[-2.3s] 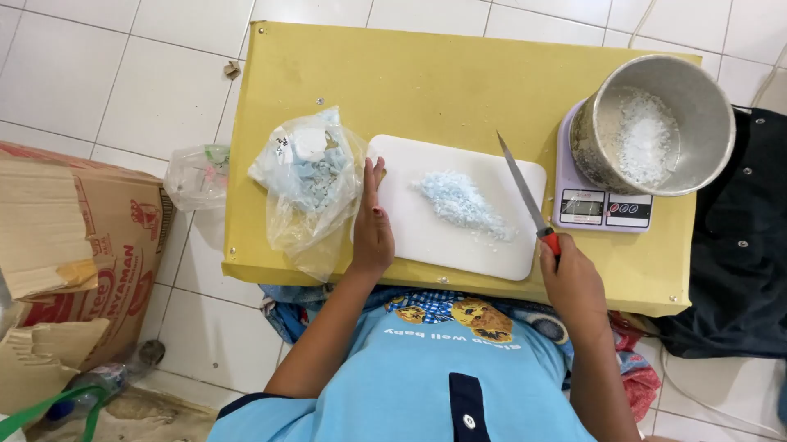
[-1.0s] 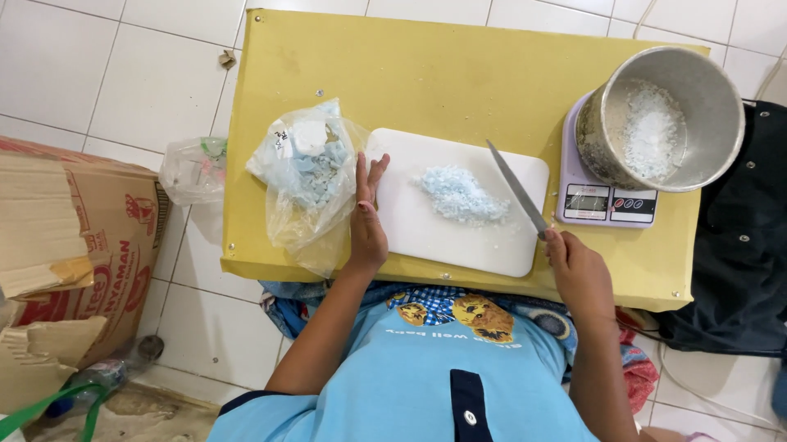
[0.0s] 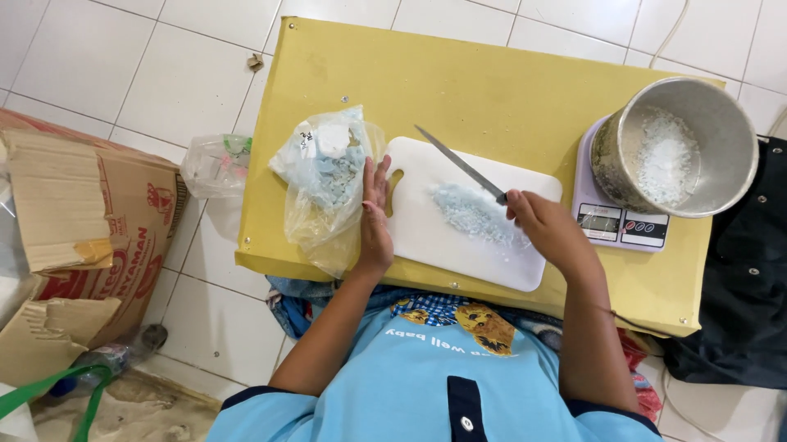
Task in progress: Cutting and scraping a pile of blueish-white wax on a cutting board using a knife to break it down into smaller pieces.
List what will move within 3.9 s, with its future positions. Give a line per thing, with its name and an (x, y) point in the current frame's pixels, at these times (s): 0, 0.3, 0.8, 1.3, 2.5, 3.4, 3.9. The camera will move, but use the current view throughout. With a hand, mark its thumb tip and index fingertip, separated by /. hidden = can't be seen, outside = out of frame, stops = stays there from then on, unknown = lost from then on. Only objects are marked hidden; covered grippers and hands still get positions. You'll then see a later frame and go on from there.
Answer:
red-handled knife: (489, 188) (450, 232) (501, 229) (492, 176) (498, 211) (501, 190) (501, 195)
left hand: (363, 203)/(367, 158) (363, 203)/(368, 157) (361, 205)/(367, 158) (337, 188)/(343, 152) (471, 160)/(460, 121) (468, 146)/(452, 111) (467, 145)/(452, 111)
right hand: (511, 193)/(506, 218) (467, 257)/(465, 274) (513, 265)/(512, 274) (525, 185)/(523, 179) (519, 226)/(522, 219) (529, 175)/(541, 200) (525, 181)/(538, 210)

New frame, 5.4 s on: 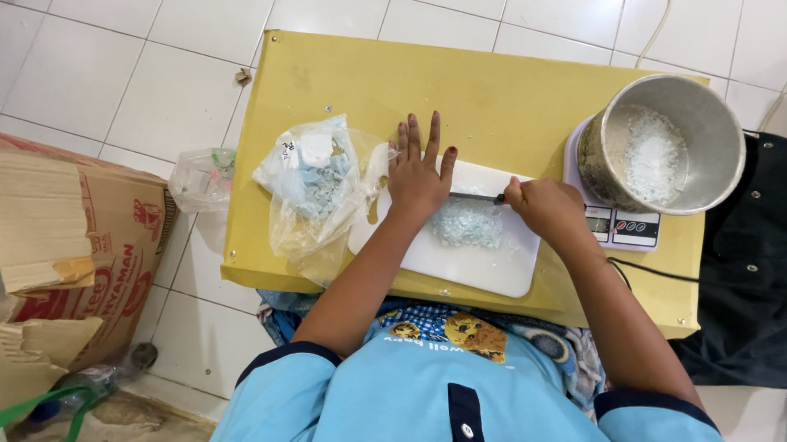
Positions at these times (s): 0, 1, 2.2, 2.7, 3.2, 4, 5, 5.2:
red-handled knife: (486, 198) (484, 187) (486, 207) (488, 203) (489, 201) (488, 205) (484, 211) (485, 214)
right hand: (510, 184)/(521, 214) (510, 176)/(522, 202) (514, 194)/(524, 222) (515, 190)/(528, 220) (517, 190)/(528, 221) (515, 190)/(523, 221) (514, 199)/(524, 231) (512, 205)/(522, 235)

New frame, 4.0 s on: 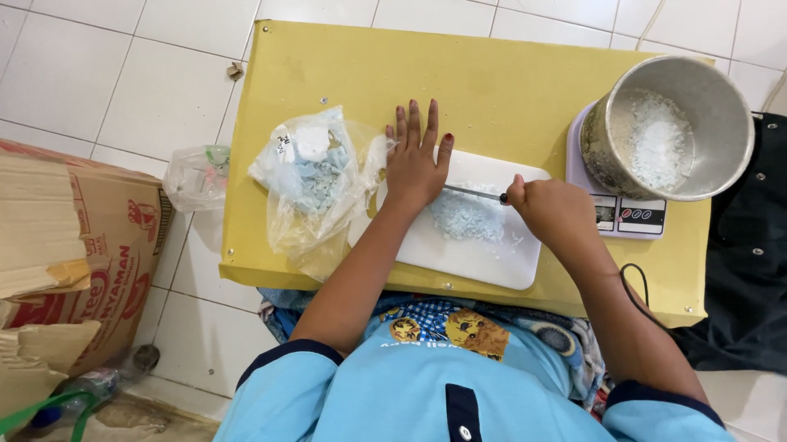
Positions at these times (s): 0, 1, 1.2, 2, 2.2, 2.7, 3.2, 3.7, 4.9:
right hand: (517, 180)/(525, 211) (516, 189)/(526, 222) (514, 196)/(524, 226) (513, 182)/(525, 214) (510, 183)/(521, 213) (514, 190)/(521, 219) (514, 178)/(524, 206) (513, 185)/(522, 214) (510, 195)/(517, 228)

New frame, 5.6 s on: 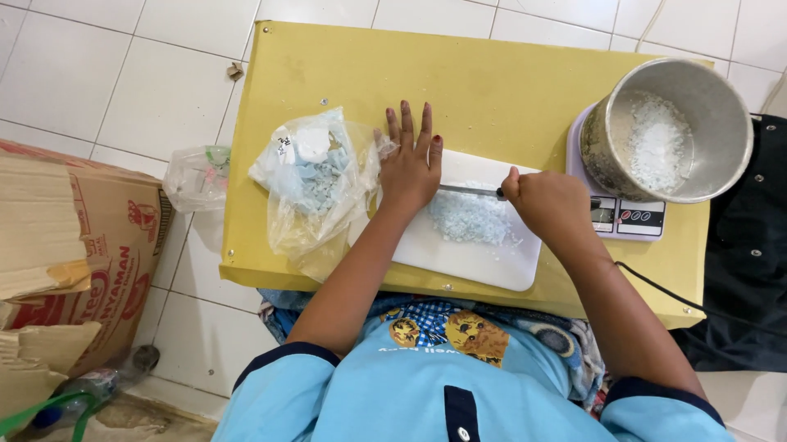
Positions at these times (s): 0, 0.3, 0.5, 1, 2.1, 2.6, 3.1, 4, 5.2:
red-handled knife: (486, 193) (486, 191) (486, 191) (487, 192) (488, 184) (487, 185) (487, 192) (487, 207) (486, 218)
left hand: (438, 140)/(428, 108) (442, 137)/(430, 106) (438, 138)/(427, 108) (442, 139)/(431, 108) (437, 132)/(427, 101) (438, 134)/(429, 104) (446, 137)/(436, 100) (450, 154)/(439, 118) (456, 156)/(446, 117)
right hand: (512, 178)/(526, 208) (513, 176)/(524, 207) (514, 178)/(526, 207) (519, 177)/(530, 211) (518, 169)/(531, 198) (518, 170)/(531, 200) (504, 175)/(517, 210) (508, 190)/(520, 212) (509, 205)/(515, 229)

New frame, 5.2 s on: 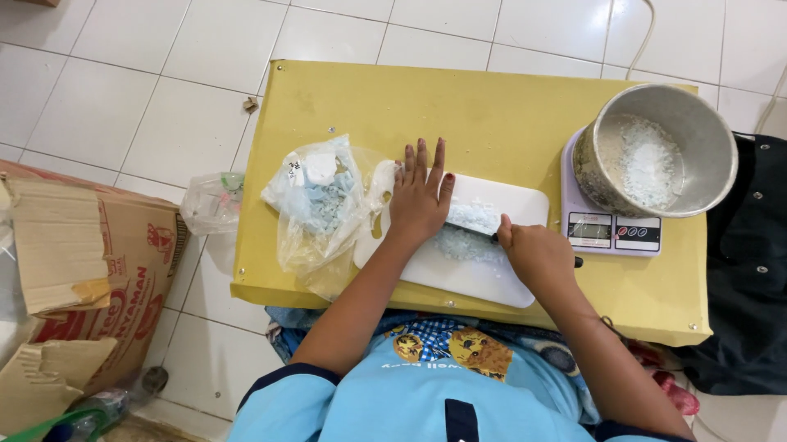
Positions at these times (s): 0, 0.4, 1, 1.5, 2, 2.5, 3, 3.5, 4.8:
right hand: (505, 222)/(513, 246) (501, 209)/(515, 236) (502, 214)/(516, 244) (499, 226)/(512, 253) (498, 223)/(515, 252) (506, 212)/(520, 239) (507, 208)/(514, 234) (506, 205)/(515, 229) (511, 211)/(520, 236)

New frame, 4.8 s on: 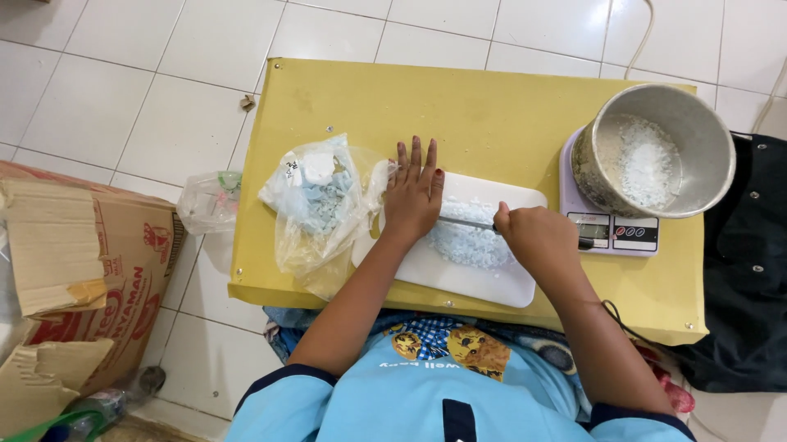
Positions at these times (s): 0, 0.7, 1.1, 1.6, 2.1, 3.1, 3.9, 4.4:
red-handled knife: (483, 226) (487, 219) (486, 225) (486, 238) (485, 257) (481, 230) stops
left hand: (442, 173)/(434, 142) (448, 169)/(439, 138) (444, 171)/(436, 140) (441, 180)/(433, 137) (443, 207)/(440, 167) (447, 181)/(435, 145) (477, 138)/(461, 116) (502, 75)/(492, 72)
right hand: (510, 211)/(519, 237) (510, 203)/(519, 229) (512, 211)/(518, 237) (497, 248)/(513, 257) (496, 265)/(513, 274) (499, 240)/(507, 234) (498, 242)/(505, 237) (497, 238)/(520, 246)

